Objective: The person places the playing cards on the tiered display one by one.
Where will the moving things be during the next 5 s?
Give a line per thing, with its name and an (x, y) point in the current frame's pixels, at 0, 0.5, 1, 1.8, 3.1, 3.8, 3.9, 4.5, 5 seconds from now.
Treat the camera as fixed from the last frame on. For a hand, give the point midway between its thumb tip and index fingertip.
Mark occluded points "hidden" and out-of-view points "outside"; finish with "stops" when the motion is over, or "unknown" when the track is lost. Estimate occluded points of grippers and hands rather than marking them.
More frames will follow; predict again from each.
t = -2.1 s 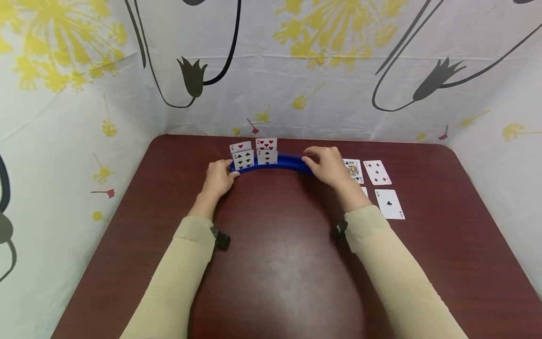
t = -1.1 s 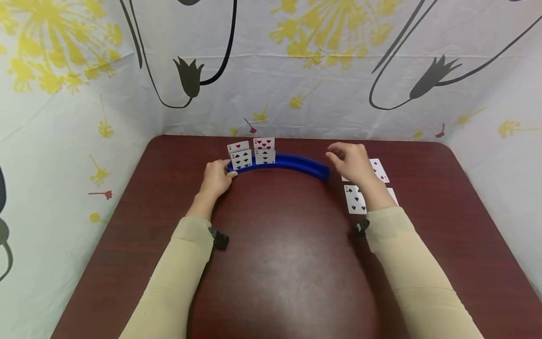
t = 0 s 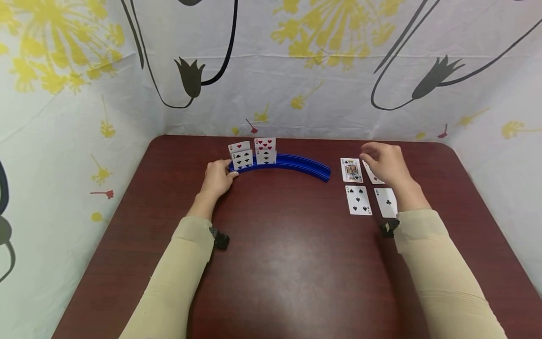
five of diamonds card: (372, 173) (372, 173) (376, 171) (375, 169) (381, 160) (373, 147) (371, 146) (356, 143) (343, 142)
right hand: (366, 152) (374, 159) (376, 166) (378, 168) (390, 152) (387, 137) (385, 136) (369, 133) (355, 132)

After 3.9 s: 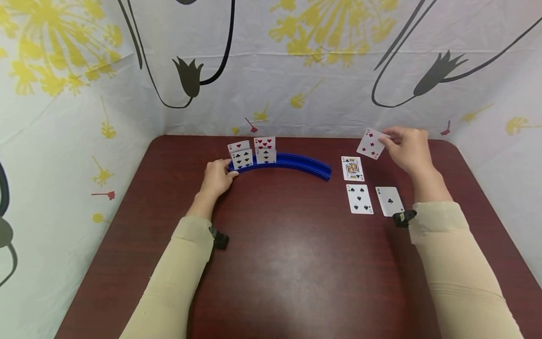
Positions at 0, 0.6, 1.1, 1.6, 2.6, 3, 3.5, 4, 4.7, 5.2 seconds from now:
five of diamonds card: (372, 144) (357, 141) (343, 141) (331, 141) (306, 143) (300, 144) (293, 146) stops
right hand: (386, 134) (370, 131) (356, 131) (342, 132) (316, 134) (309, 135) (302, 138) (299, 141) (302, 142) (319, 142)

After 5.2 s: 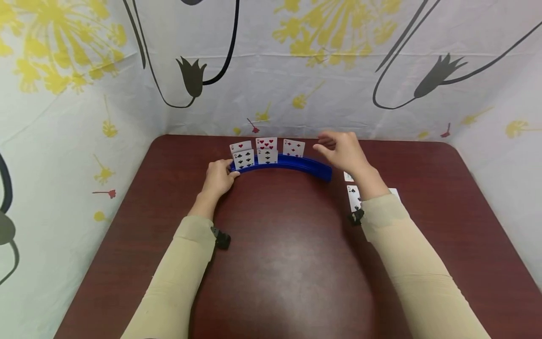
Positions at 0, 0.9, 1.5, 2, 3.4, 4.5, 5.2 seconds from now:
ace of clubs card: (395, 194) (395, 194) (395, 194) (395, 194) (395, 194) (399, 202) (401, 206)
right hand: (320, 143) (344, 148) (357, 153) (369, 160) (391, 190) (396, 202) (398, 202)

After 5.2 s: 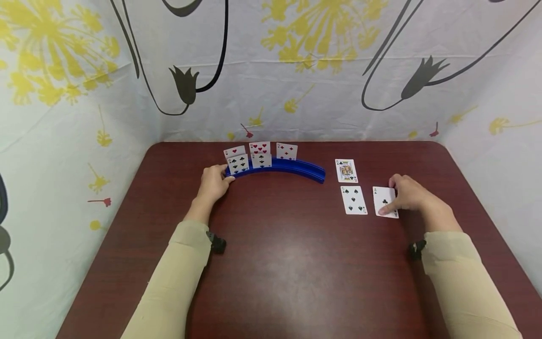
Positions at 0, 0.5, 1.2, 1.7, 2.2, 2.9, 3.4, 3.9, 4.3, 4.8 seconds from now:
ace of clubs card: (385, 202) (386, 195) (382, 169) (372, 161) (357, 157) (338, 156) (325, 155) (313, 155) (304, 158) (295, 160)
right hand: (390, 201) (391, 191) (393, 162) (381, 155) (365, 152) (347, 150) (334, 148) (321, 149) (311, 152) (302, 156)

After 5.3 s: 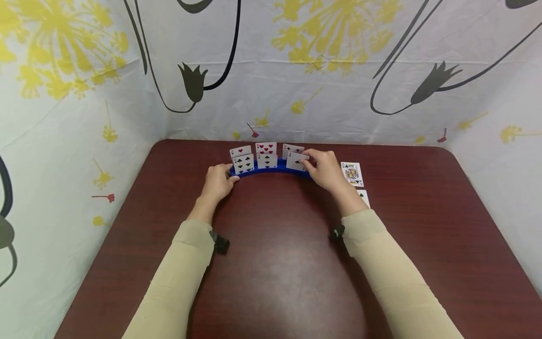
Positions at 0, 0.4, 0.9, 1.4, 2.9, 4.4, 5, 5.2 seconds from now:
right hand: (305, 158) (302, 159) (300, 162) (305, 166) (344, 156) (354, 168) stops

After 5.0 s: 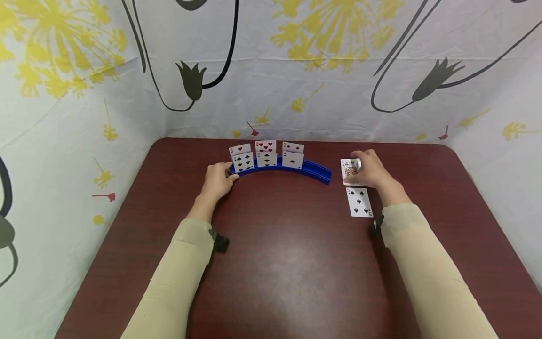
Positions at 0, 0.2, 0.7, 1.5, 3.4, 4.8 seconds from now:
king of spades card: (351, 170) (352, 171) (348, 161) (347, 155) (324, 153) (321, 158)
right hand: (354, 167) (354, 164) (357, 157) (353, 147) (330, 147) (326, 151)

